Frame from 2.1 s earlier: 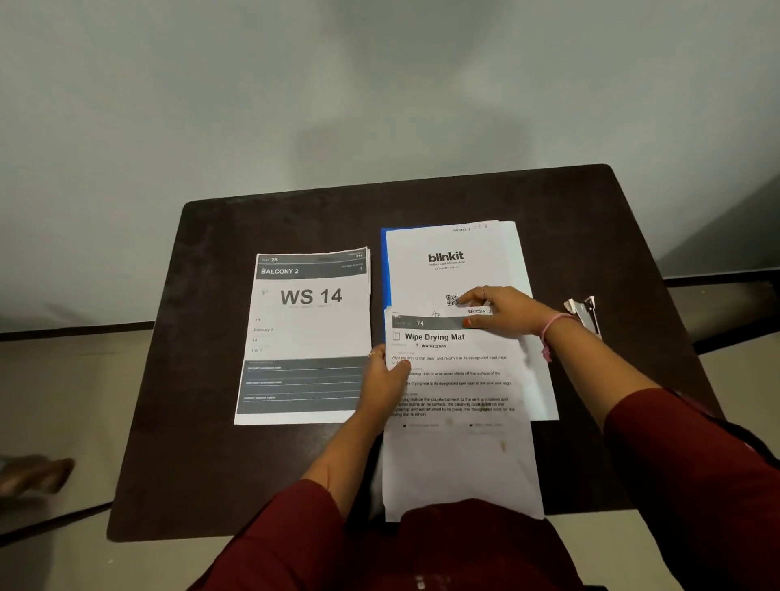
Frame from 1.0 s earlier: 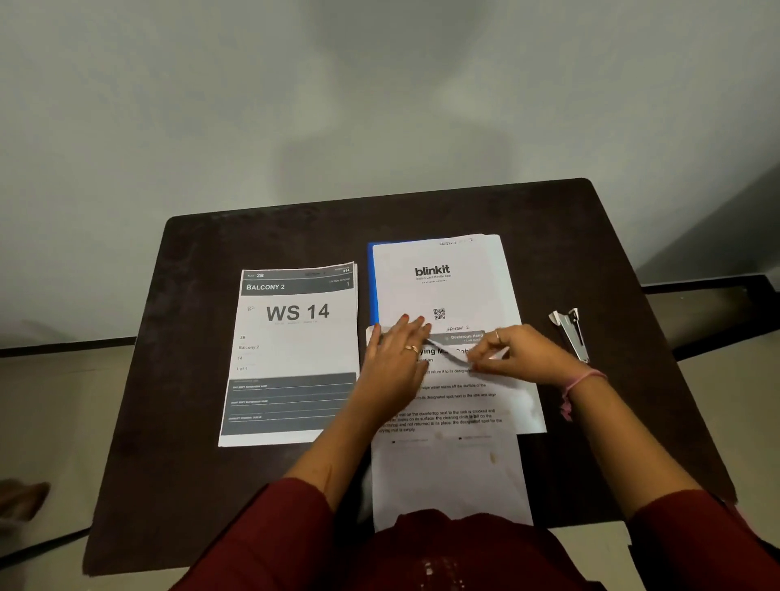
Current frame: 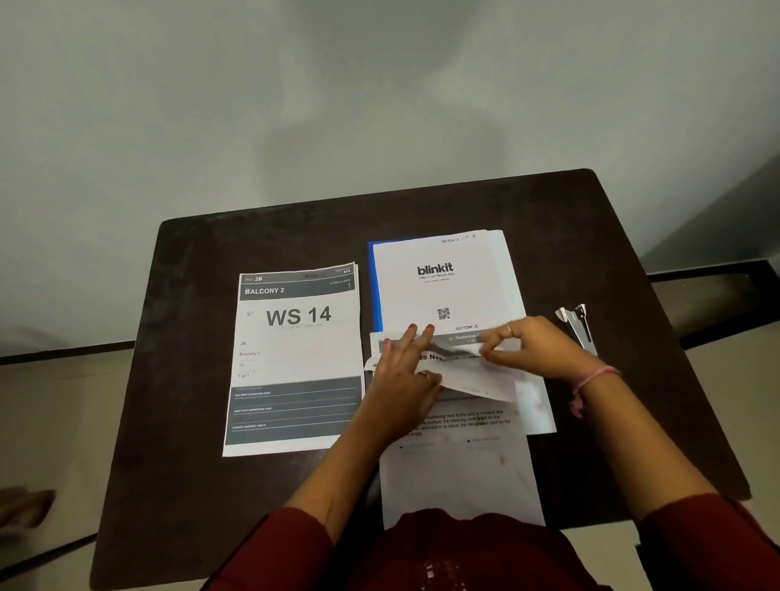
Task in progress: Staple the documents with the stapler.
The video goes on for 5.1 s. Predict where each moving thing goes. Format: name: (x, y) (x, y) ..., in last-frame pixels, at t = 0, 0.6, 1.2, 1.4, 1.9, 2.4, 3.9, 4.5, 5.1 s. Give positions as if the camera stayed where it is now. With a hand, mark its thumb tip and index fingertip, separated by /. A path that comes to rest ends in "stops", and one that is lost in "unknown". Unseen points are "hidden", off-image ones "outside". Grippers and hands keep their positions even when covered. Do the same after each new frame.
"Wipe Drying Mat" paper stack: (456, 423) (455, 424) (456, 424) (454, 423) (453, 424) (455, 424) (449, 386) (451, 307) (441, 297)
left hand: (442, 382)/(434, 389) (438, 377)/(437, 374) (429, 383)/(433, 376) (425, 383)/(432, 372) (423, 391)/(430, 382) (424, 393)/(432, 377) (400, 366)/(400, 355) (397, 312)/(377, 285) (381, 304)/(380, 292)
right hand: (487, 354)/(481, 353) (483, 325)/(476, 317) (481, 339)/(477, 332) (480, 328)/(474, 319) (487, 385)/(484, 386) (478, 337)/(476, 329) (494, 352)/(491, 332) (512, 288)/(534, 261) (517, 287)/(509, 270)

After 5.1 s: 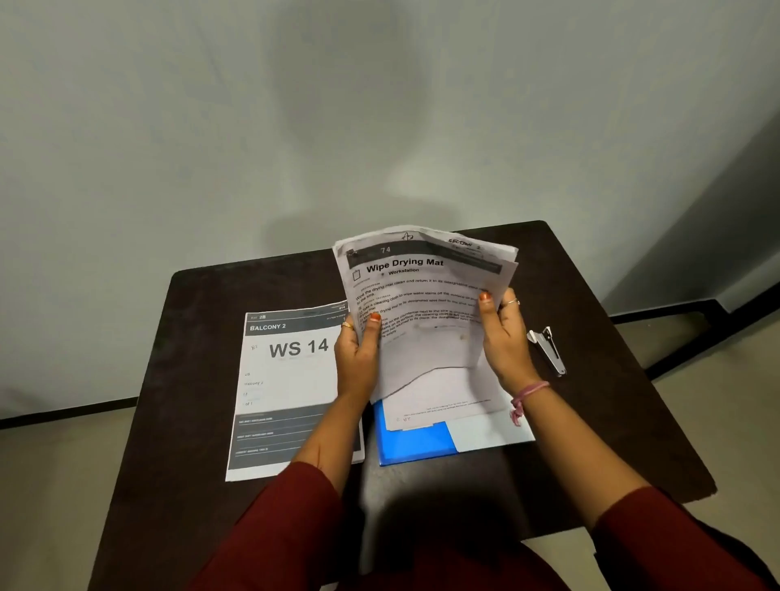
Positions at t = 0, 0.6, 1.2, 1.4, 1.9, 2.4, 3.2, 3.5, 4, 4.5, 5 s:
"Wipe Drying Mat" paper stack: (424, 310) (448, 408) (458, 428) stops
silver stapler: (548, 350) (548, 350) (548, 350) (548, 350) (548, 350) (548, 350) (522, 334) (438, 333) (413, 346) (399, 358) (395, 359)
left hand: (375, 318)/(374, 309) (403, 390)/(404, 385) (398, 371)/(397, 366) (391, 355)/(396, 353) (385, 354)/(391, 347) (392, 353)/(390, 350) (387, 376)/(389, 372) (386, 377)/(387, 369) (387, 375)/(388, 366) (393, 375)/(385, 369) (401, 368)/(395, 368)
right hand: (483, 297)/(476, 285) (493, 363)/(488, 352) (474, 353)/(470, 341) (478, 353)/(472, 335) (466, 343)/(451, 338) (490, 331)/(482, 327) (521, 331)/(512, 327) (438, 325)/(433, 334) (412, 359)/(403, 343) (399, 369)/(408, 350) (392, 368)/(403, 356)

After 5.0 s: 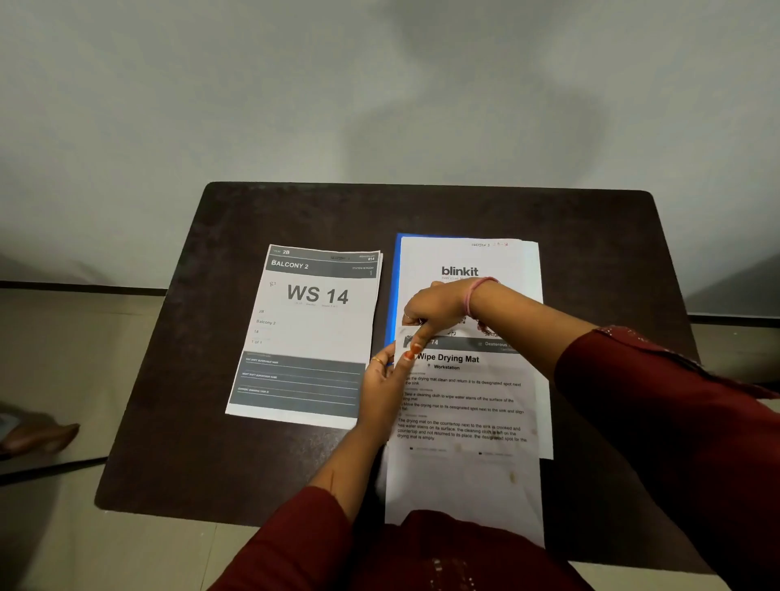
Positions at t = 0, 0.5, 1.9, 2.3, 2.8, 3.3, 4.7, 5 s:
"Wipe Drying Mat" paper stack: (464, 430) (465, 430) (464, 428) (465, 429) (436, 411) (338, 355) (305, 333) (305, 333)
silver stapler: (414, 335) (414, 335) (600, 373) (596, 376) (601, 385) stops
left hand: (416, 351)/(411, 346) (408, 349)/(407, 349) (394, 364)/(392, 355) (405, 386)/(413, 383) (370, 376)/(376, 370) (273, 339)/(281, 341) (300, 322)/(294, 305) (377, 346)/(381, 338)
right hand: (408, 346)/(423, 333) (407, 341)/(421, 333) (587, 365)/(610, 370) (575, 366)/(604, 356) (488, 381)/(507, 354) (398, 365)/(392, 353) (451, 349)/(467, 334) (508, 349)/(526, 333)

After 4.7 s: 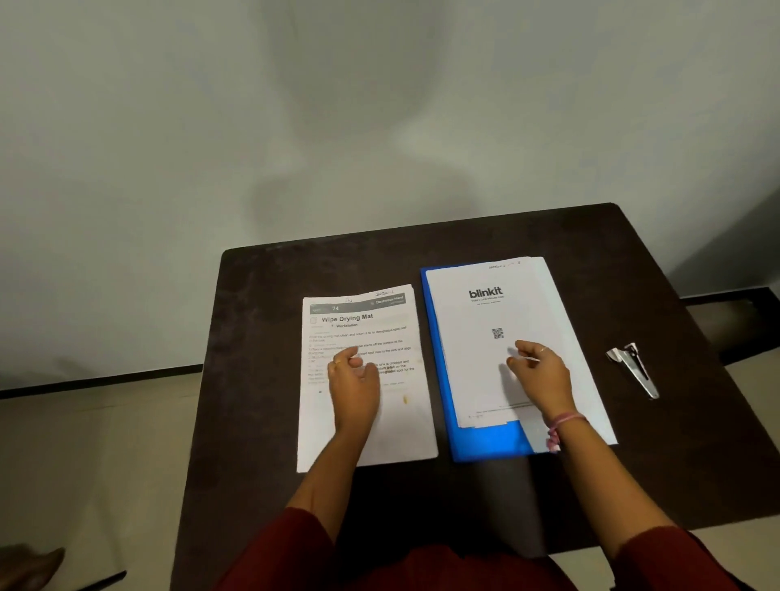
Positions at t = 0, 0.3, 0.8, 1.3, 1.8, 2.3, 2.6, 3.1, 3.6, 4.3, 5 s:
"blinkit" paper stack: (497, 335) (497, 335) (510, 335) (512, 334) (514, 355) (526, 410) (535, 418) (545, 430) (549, 432) (560, 426) (546, 429)
left hand: (368, 362)/(356, 348) (444, 371)/(444, 363) (462, 355)/(461, 361) (459, 347)/(463, 354) (470, 348)/(465, 359) (473, 363)/(470, 359) (469, 373)/(468, 361) (480, 381)/(490, 378) (489, 384)/(465, 358) (518, 379)/(520, 344) (527, 418)/(525, 387)
right hand: (510, 360)/(517, 345) (556, 351)/(565, 335) (561, 331)/(569, 320) (548, 319)/(560, 316) (553, 349)/(552, 338) (569, 396)/(562, 381) (563, 348)/(565, 344) (567, 336)/(551, 323) (565, 337)/(554, 332) (596, 373)/(591, 373) (563, 331)/(553, 328)

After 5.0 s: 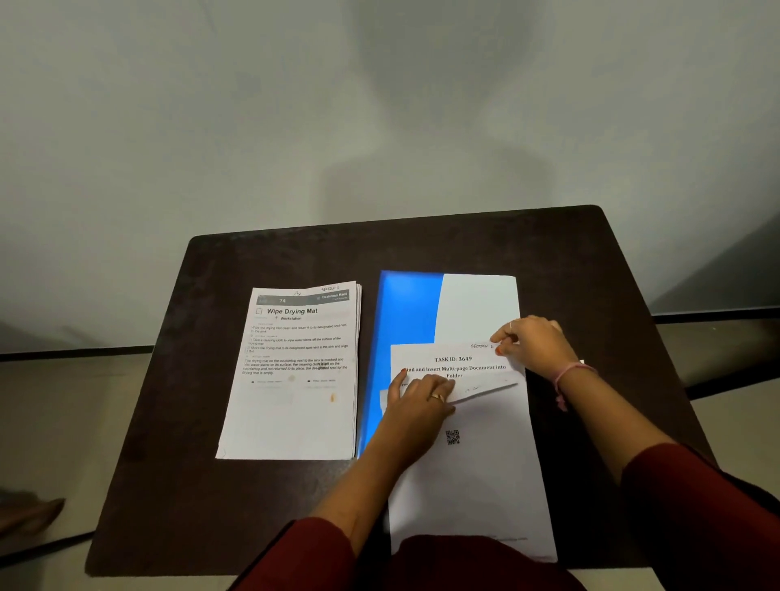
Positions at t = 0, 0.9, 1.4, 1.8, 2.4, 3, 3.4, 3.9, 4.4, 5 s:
"blinkit" paper stack: (462, 442) (462, 444) (462, 441) (461, 441) (461, 441) (460, 441) (460, 441) (460, 440) (458, 441) (446, 448)
left hand: (446, 429)/(447, 397) (442, 396)/(444, 393) (440, 397)/(441, 406) (442, 389)/(448, 375) (445, 401)/(445, 404) (446, 420)/(450, 414) (446, 404)/(455, 395) (410, 406)/(383, 396) (405, 411)/(389, 405) (403, 422)/(393, 404)
right hand: (500, 342)/(491, 338) (499, 347)/(494, 334) (489, 389)/(493, 392) (498, 342)/(489, 336) (493, 348)/(490, 350) (491, 385)/(489, 386) (492, 345)/(489, 346) (498, 381)/(509, 373) (484, 421)/(518, 392) (478, 410)/(499, 392)

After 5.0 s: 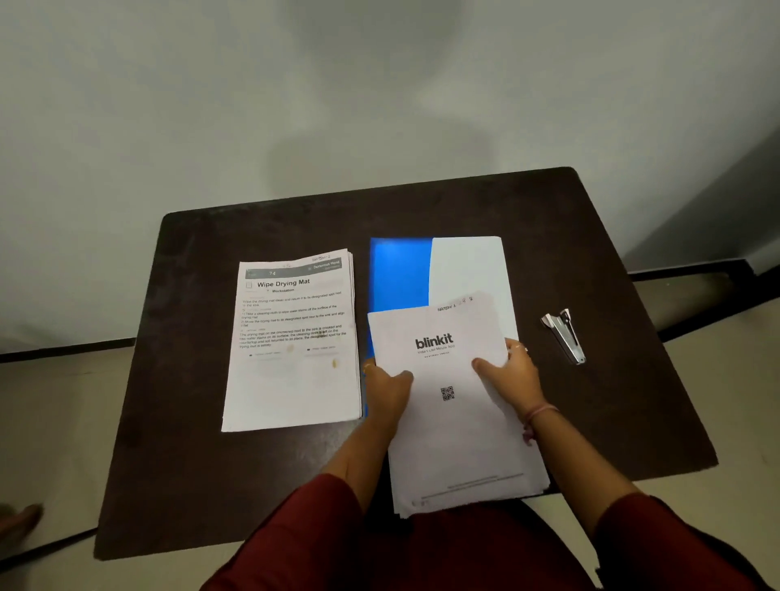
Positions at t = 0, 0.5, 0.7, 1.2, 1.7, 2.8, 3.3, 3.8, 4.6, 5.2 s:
"blinkit" paper stack: (450, 398) (426, 346) (424, 304) (446, 248) (425, 248) (449, 344) (456, 389) (460, 391) stops
left hand: (407, 378)/(395, 364) (387, 336)/(373, 316) (378, 310)/(364, 294) (392, 261)/(374, 248) (380, 264)/(370, 250) (414, 348)/(412, 347) (392, 315)/(401, 311) (406, 314)/(391, 284) (389, 322)/(385, 310) (401, 339)/(408, 329)
right hand: (477, 361)/(494, 344) (469, 324)/(469, 307) (474, 288)/(479, 271) (493, 241)/(513, 223) (483, 250)/(494, 223) (494, 287)/(489, 269) (497, 320)/(495, 296) (481, 292)/(465, 296) (485, 301)/(469, 298) (559, 341)/(579, 314)

